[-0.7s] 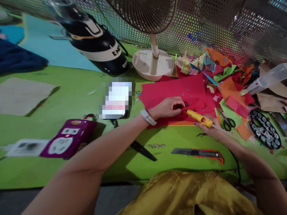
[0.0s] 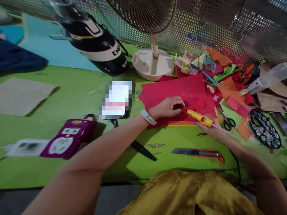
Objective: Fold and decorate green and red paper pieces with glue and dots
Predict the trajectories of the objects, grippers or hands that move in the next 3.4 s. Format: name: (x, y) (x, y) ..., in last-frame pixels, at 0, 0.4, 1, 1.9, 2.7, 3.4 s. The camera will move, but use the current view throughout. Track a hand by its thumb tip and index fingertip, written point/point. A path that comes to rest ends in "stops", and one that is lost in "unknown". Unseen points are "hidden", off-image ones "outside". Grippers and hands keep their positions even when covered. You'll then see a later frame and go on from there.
yellow hot glue gun: (200, 118) (199, 118) (199, 119) (199, 119) (202, 120) (243, 132)
right hand: (195, 122)/(204, 125) (194, 122)/(204, 126) (194, 122)/(204, 125) (193, 122)/(204, 125) (204, 124)/(202, 122) (243, 137)/(245, 130)

